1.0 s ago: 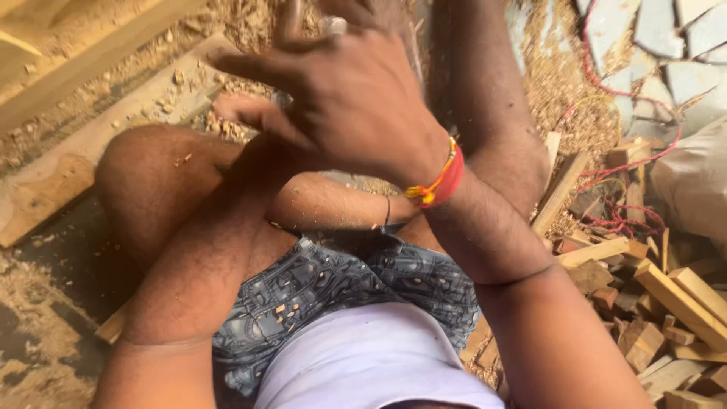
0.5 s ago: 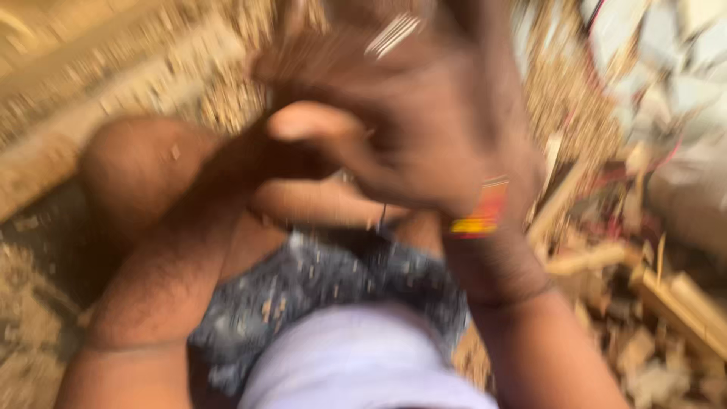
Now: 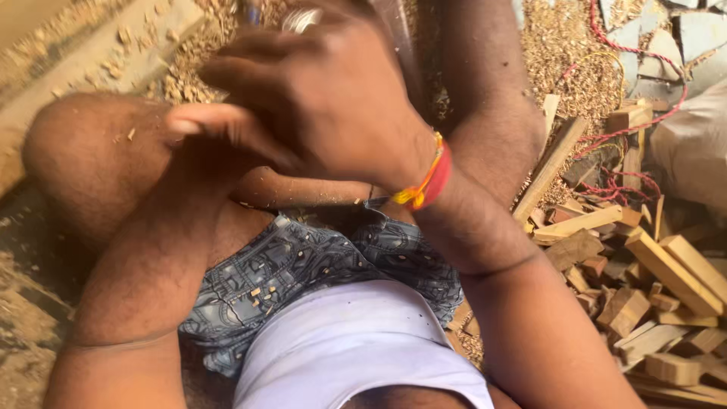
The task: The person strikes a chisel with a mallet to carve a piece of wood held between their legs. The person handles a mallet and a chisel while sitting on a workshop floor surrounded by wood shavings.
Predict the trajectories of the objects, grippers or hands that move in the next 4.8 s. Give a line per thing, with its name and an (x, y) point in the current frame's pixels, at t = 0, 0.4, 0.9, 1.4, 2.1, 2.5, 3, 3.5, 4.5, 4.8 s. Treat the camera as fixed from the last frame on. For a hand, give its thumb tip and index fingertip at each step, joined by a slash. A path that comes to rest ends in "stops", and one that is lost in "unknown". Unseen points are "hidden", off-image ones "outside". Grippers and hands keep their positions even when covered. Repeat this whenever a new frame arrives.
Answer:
large chisel with pale wooden handle: hidden hidden hidden hidden (195, 53) outside (320, 47) (340, 30) outside outside
left hand: (362, 134)/(353, 118) (334, 148)/(327, 131) (335, 159)/(331, 140) (334, 150)/(330, 127) (224, 73)/outside (305, 42)/outside (339, 106)/(339, 60) (369, 109)/(403, 86) (382, 67)/outside (297, 7)/outside
right hand: (249, 126)/(207, 53) (187, 131)/(151, 53) (156, 130)/(205, 114) (200, 120)/(209, 82) (339, 5)/outside outside (250, 58)/outside (267, 80)/(221, 40) (350, 70)/(355, 21) (341, 66)/(340, 42)

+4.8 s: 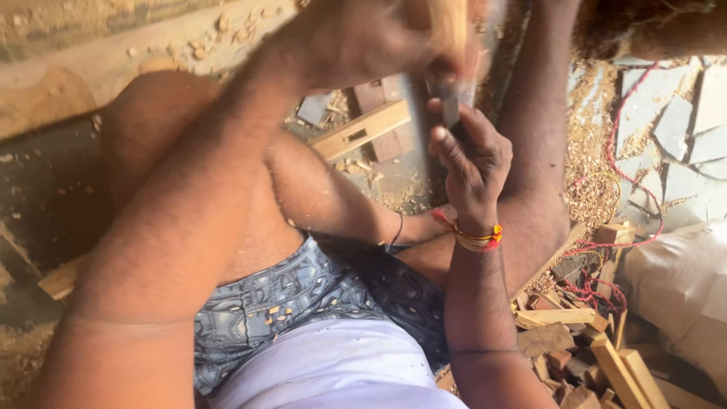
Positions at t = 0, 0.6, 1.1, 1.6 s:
large chisel with pale wooden handle: (451, 55) (397, 80) (457, 78) (497, 78)
small wood piece with mortise slot: (359, 131) (364, 96) (385, 116) (387, 97)
left hand: (457, 86)/(458, 50) (320, 136)/(300, 107) (331, 139)/(303, 117) (337, 127)/(308, 93)
right hand: (441, 131)/(444, 109) (421, 141)/(428, 143) (467, 146)/(468, 131) (490, 130)/(491, 120)

